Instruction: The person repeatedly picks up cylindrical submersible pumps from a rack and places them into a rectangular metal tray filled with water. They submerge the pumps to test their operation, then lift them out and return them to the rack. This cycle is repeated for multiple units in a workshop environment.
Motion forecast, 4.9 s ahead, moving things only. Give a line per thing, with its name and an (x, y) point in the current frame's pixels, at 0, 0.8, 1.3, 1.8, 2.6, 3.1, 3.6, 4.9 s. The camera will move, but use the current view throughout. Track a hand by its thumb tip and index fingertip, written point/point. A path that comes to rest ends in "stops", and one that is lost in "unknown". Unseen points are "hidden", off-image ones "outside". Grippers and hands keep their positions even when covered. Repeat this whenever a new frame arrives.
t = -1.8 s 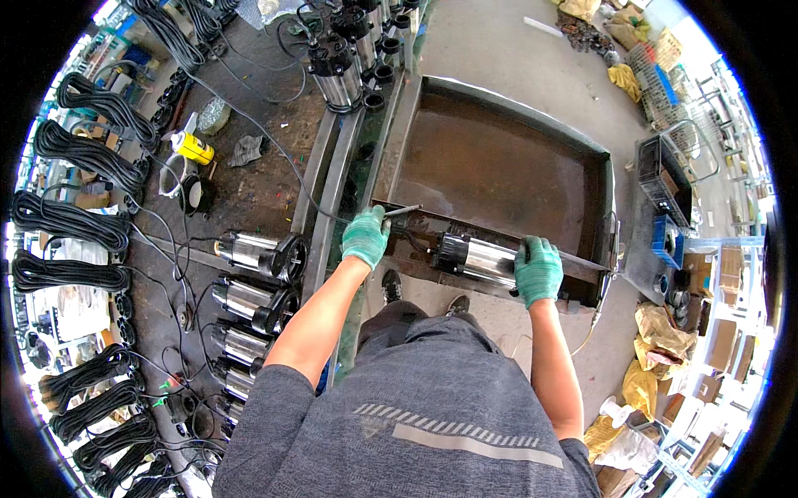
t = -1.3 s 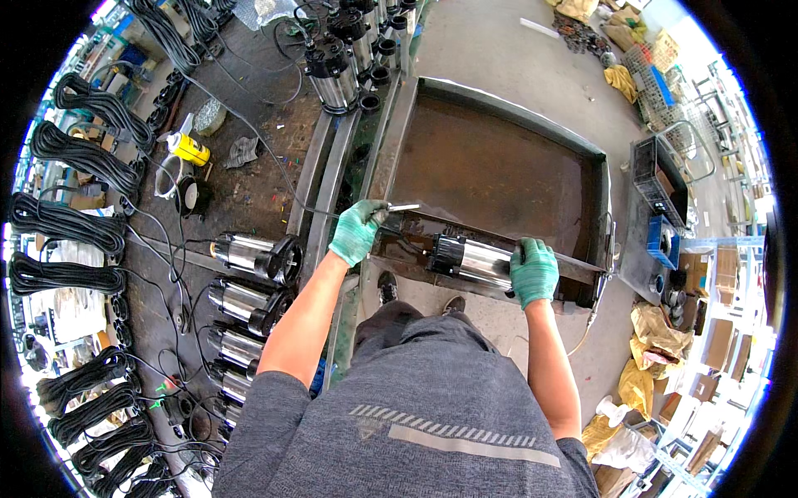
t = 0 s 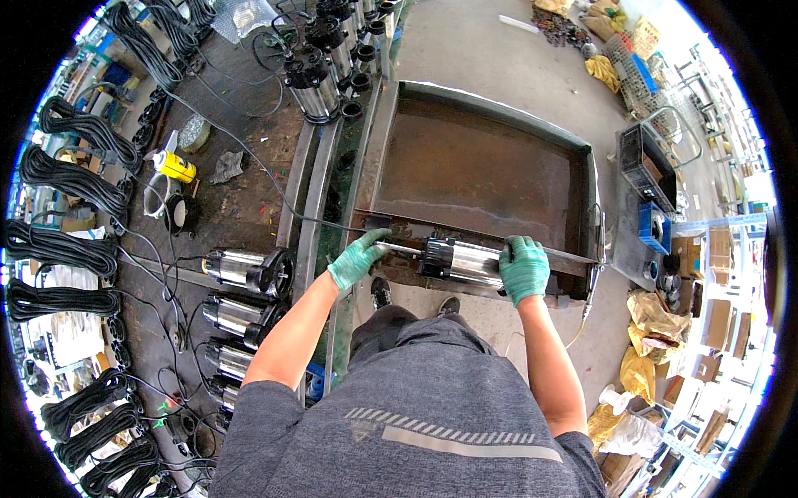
left hand: (387, 253)/(390, 233) (388, 258)/(389, 245) (390, 245)/(396, 240) (382, 258)/(382, 244) (383, 247)/(372, 236) (381, 257)/(380, 247) (372, 256)/(363, 245) (381, 242)/(371, 248)

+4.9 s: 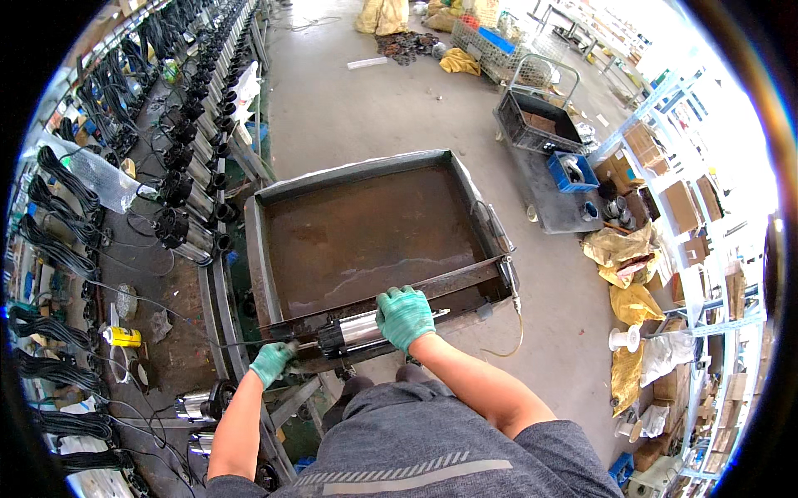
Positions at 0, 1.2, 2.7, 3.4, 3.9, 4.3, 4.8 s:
air nozzle with yellow hose: (511, 278) (494, 275) (272, 360) (277, 361) (376, 329) (524, 290) (509, 279)
left hand: (296, 343)/(293, 350) (289, 358)/(287, 348) (277, 338)/(286, 350) (277, 340)/(286, 349) (325, 289)/(338, 286) (351, 321)/(355, 314) (249, 374)/(243, 366)
right hand: (383, 310)/(387, 304) (485, 287)/(483, 288) (395, 305)/(394, 302) (393, 309)/(392, 305) (396, 352)/(393, 323) (520, 312)/(526, 310) (507, 297)/(512, 288)

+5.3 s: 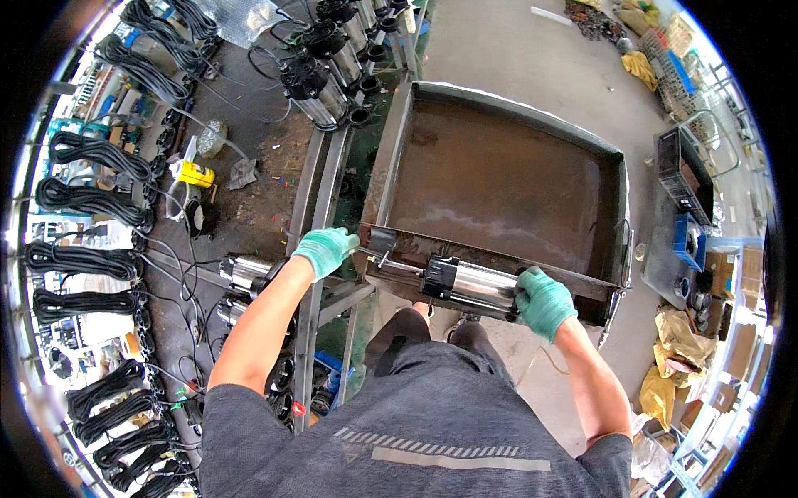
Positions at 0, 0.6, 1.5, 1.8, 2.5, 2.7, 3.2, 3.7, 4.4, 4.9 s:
steel and black submersible pump: (481, 288) (536, 217) (494, 206) stops
metal T-handle test fitting: (399, 266) (471, 195) (438, 193) stops
left hand: (349, 249)/(352, 242) (396, 218)/(396, 208) (402, 208)/(400, 206) (402, 207)/(399, 204) (397, 205)/(393, 203) stops
right hand: (524, 291)/(524, 285) (570, 224)/(574, 218) (531, 213)/(535, 200) (593, 248)/(596, 246) (590, 247)/(592, 257) stops

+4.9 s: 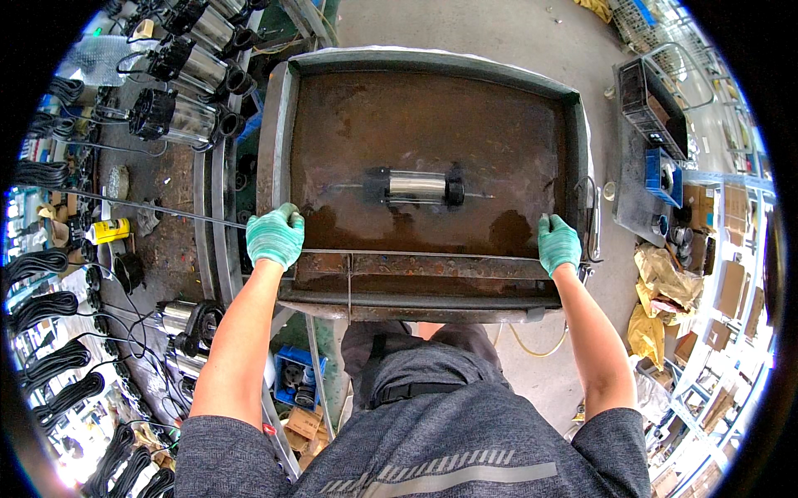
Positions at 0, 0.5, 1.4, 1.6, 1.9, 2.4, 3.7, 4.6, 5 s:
right hand: (544, 216)/(549, 226) (544, 216)/(548, 226) (544, 216)/(549, 224) (544, 216)/(549, 224) (544, 216)/(549, 225) (544, 216)/(549, 226) (542, 215)/(545, 227) (541, 217)/(548, 223) (468, 193)/(480, 188)

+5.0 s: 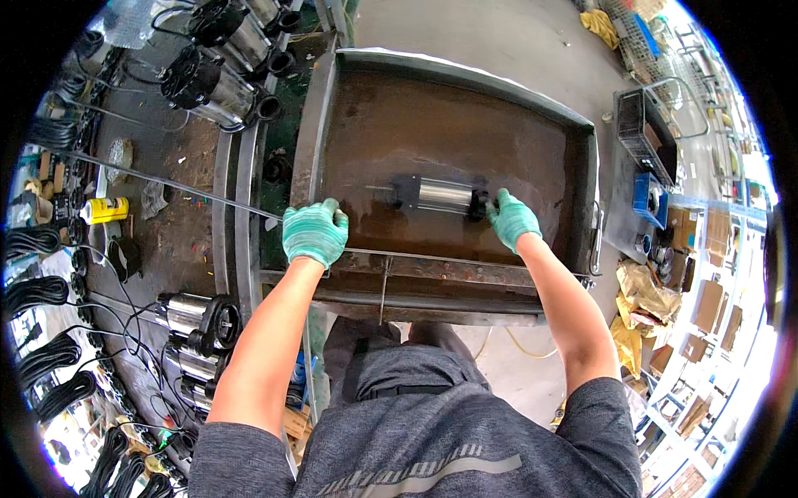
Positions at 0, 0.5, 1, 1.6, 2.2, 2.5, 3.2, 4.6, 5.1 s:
steel and black submersible pump: (443, 195) (442, 195) (471, 213) (436, 312) (432, 310) (424, 296) (430, 301) stops
metal T-handle test fitting: (378, 188) (378, 188) (386, 199) (337, 287) (333, 280) (334, 280) (342, 283) stops
left hand: (337, 211)/(332, 210) (340, 212)/(334, 212) (274, 186)/(287, 183) (172, 282)/(187, 277) (306, 318)/(301, 299) (323, 291)/(316, 262) (334, 291)/(331, 264) (329, 263)/(336, 275) (327, 265)/(330, 268)
right hand: (491, 206)/(501, 202) (477, 203)/(490, 194) (521, 210)/(532, 192) (490, 297)/(504, 284) (470, 296)/(484, 276) (458, 292)/(462, 278) (470, 289)/(471, 277) stops

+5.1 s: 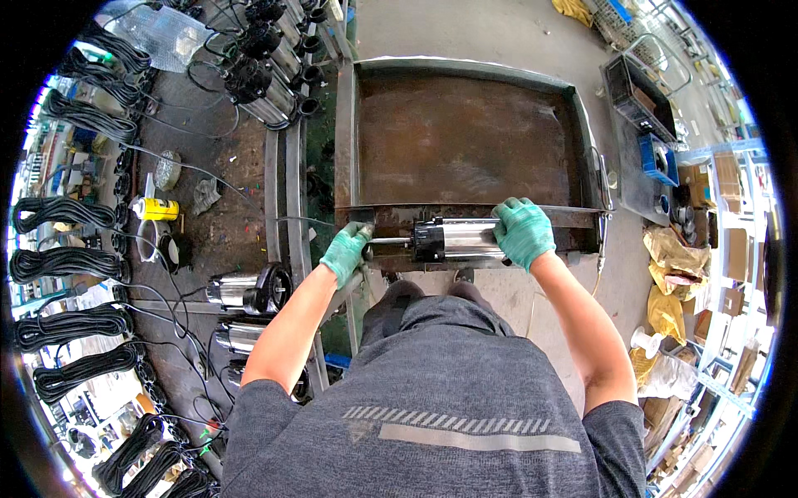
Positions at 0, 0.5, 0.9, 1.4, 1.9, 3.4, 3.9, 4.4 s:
metal T-handle test fitting: (387, 240) (355, 219) stops
left hand: (371, 228)/(373, 233) (316, 218)/(316, 219) (303, 222)/(306, 221) (429, 264)/(417, 220) (433, 259)/(422, 217) (426, 261)/(416, 220) (423, 257)/(413, 215) (429, 248)/(414, 218)
right hand: (498, 225)/(499, 217) (500, 223)/(500, 215) (498, 224)/(496, 213) (541, 194)/(541, 188) (525, 235)/(526, 245) (514, 245)/(508, 232) (524, 236)/(514, 223) (526, 241)/(518, 234)

